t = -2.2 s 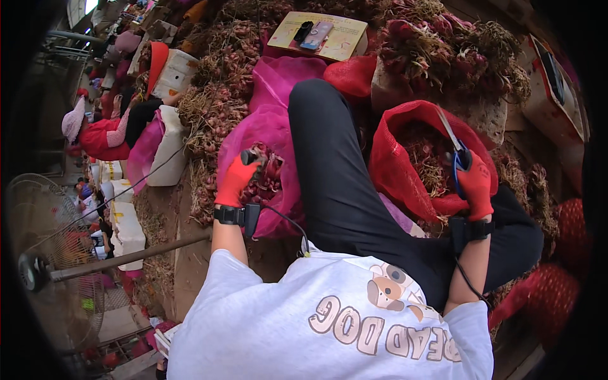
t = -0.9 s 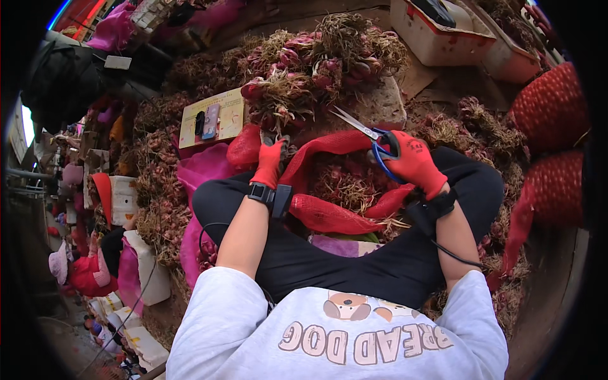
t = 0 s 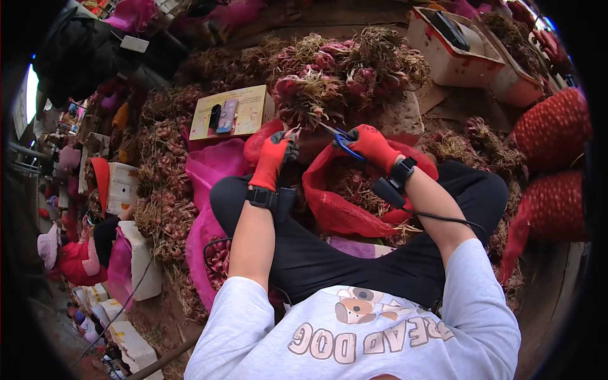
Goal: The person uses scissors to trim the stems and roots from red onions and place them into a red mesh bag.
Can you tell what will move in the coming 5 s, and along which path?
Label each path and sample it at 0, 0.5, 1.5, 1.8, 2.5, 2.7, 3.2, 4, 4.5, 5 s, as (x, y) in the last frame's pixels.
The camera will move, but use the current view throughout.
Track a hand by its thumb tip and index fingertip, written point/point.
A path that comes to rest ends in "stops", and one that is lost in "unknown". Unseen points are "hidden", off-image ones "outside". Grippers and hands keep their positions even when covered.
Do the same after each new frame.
blue-handled scissors: (339, 136) (387, 150) (387, 159) (389, 162) (385, 165) (390, 160) (381, 183) (388, 192) (392, 188) (403, 167)
single red onion: (289, 136) (370, 172) (366, 177) (366, 179) (369, 181) (360, 170) (344, 159) (348, 165) (355, 166) (378, 188)
left hand: (289, 132)/(293, 135) (364, 179)/(371, 171) (357, 183)/(361, 182) (368, 178)/(371, 174) (368, 182)/(371, 173) (351, 170)/(357, 163) (336, 162)/(337, 152) (344, 169)/(344, 158) (353, 177)/(352, 159) (376, 192)/(379, 180)
right hand: (338, 146)/(352, 140) (385, 171)/(378, 165) (378, 178)/(376, 169) (380, 180)/(378, 176) (377, 183)/(378, 178) (384, 174)/(382, 171) (374, 200)/(388, 183) (385, 207)/(398, 195) (386, 203)/(392, 197) (388, 180)/(386, 174)

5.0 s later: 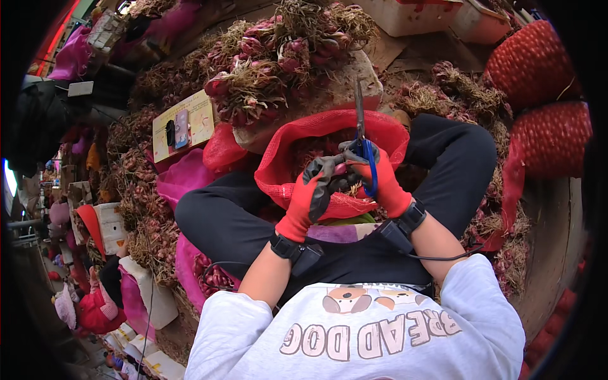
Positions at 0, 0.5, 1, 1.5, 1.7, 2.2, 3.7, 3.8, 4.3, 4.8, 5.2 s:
blue-handled scissors: (362, 138) (362, 139) (347, 167) (353, 161) (350, 164) (356, 161) (348, 117) (353, 99) (349, 116) (343, 117) (302, 136)
single red onion: (339, 167) (318, 156) (305, 153) (301, 148) (299, 150) (303, 150) hidden hidden hidden hidden hidden
small cluster of red onions with roots: hidden hidden hidden hidden hidden hidden hidden hidden hidden (287, 110) (235, 128)
left hand: (337, 172)/(339, 158) (308, 157)/(312, 146) (307, 158)/(308, 146) (296, 149)/(295, 139) (292, 153)/(294, 142) (302, 156)/(294, 138) (203, 174)/(204, 163) (256, 126)/(260, 127) (271, 118)/(269, 115) (279, 106)/(274, 105) (238, 131)/(233, 126)
right hand: (346, 156)/(344, 149) (352, 166)/(355, 150) (345, 187)/(355, 166) (352, 181)/(361, 166) (351, 181)/(361, 163) (351, 181)/(360, 167) (369, 142)/(365, 112) (370, 119)/(370, 96) (364, 131)/(368, 115) (336, 132)/(339, 120) (302, 147)/(311, 154)

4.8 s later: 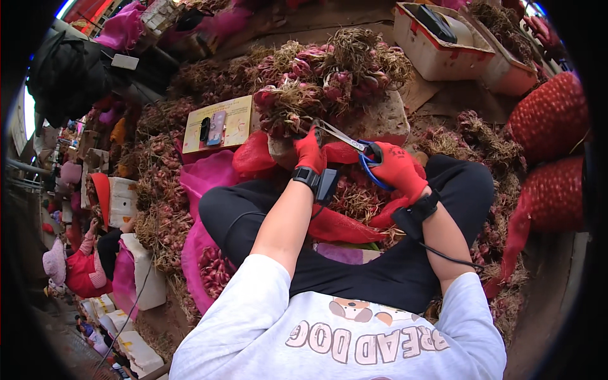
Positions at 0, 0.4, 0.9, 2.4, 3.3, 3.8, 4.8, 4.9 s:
blue-handled scissors: (364, 149) (325, 161) (307, 148) (331, 161) (355, 160) (377, 156) (360, 196) (359, 195)
small cluster of red onions with roots: (312, 133) (261, 141) (267, 147) (276, 158) (286, 158) (340, 182) (314, 167) (317, 168)
left hand: (306, 129)/(301, 127) (264, 145)/(260, 139) (273, 148)/(266, 137) (277, 169)/(273, 152) (272, 149)/(291, 142) (334, 186)/(343, 172) (297, 163)/(308, 163) (302, 166)/(313, 163)
right hand: (356, 162)/(360, 152) (324, 171)/(330, 178) (303, 153)/(311, 161) (329, 167)/(329, 175) (348, 171)/(346, 179) (360, 170)/(358, 170) (352, 217)/(369, 194) (350, 217)/(368, 194)

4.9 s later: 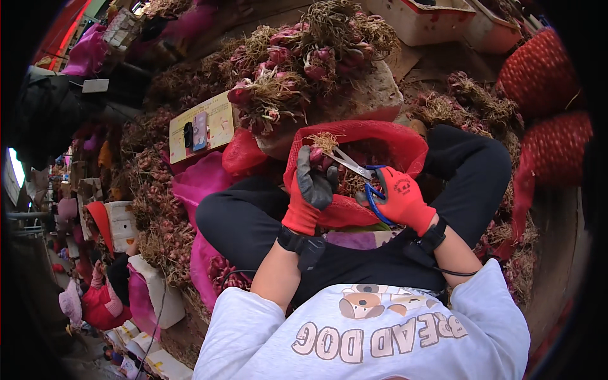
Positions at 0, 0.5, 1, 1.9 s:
small cluster of red onions with roots: (321, 153) (330, 160) (333, 165) (322, 157)
left hand: (305, 153)/(316, 148) (314, 156)/(324, 155) (318, 153)/(329, 158) (303, 156)/(316, 150)
right hand: (361, 199)/(376, 173) (364, 194)/(373, 181) (357, 203)/(373, 182) (367, 196)/(381, 189)

